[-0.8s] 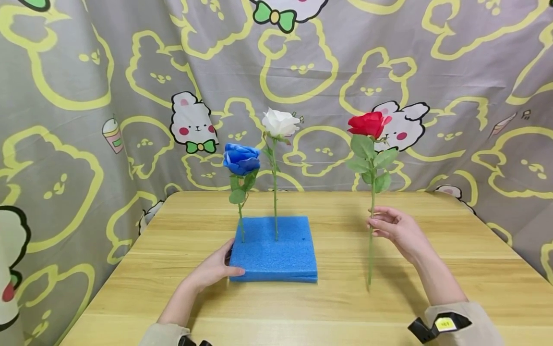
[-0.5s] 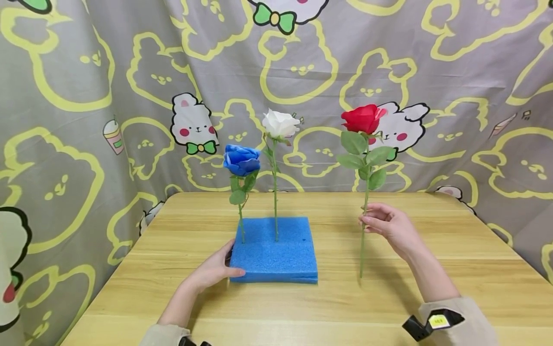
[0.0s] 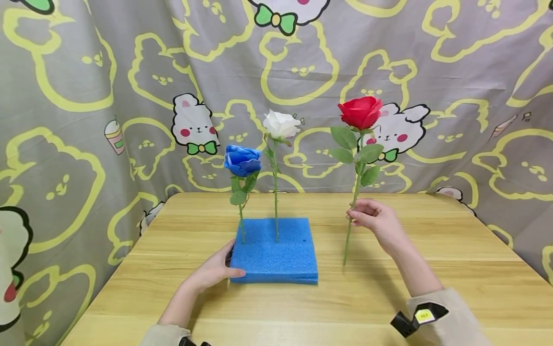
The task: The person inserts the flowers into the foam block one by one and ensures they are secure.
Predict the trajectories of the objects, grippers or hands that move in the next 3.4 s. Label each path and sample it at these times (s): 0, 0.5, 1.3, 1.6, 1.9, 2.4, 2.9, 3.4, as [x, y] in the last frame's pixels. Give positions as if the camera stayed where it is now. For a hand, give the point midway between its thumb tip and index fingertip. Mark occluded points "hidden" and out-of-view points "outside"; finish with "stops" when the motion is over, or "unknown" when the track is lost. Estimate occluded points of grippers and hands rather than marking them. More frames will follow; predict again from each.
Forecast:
red artificial rose: [359, 165] [346, 157] [333, 157] [332, 158] [325, 162] [322, 166] stops
right hand: [352, 211] [335, 201] [318, 198] [316, 199] [313, 204] [312, 207] stops

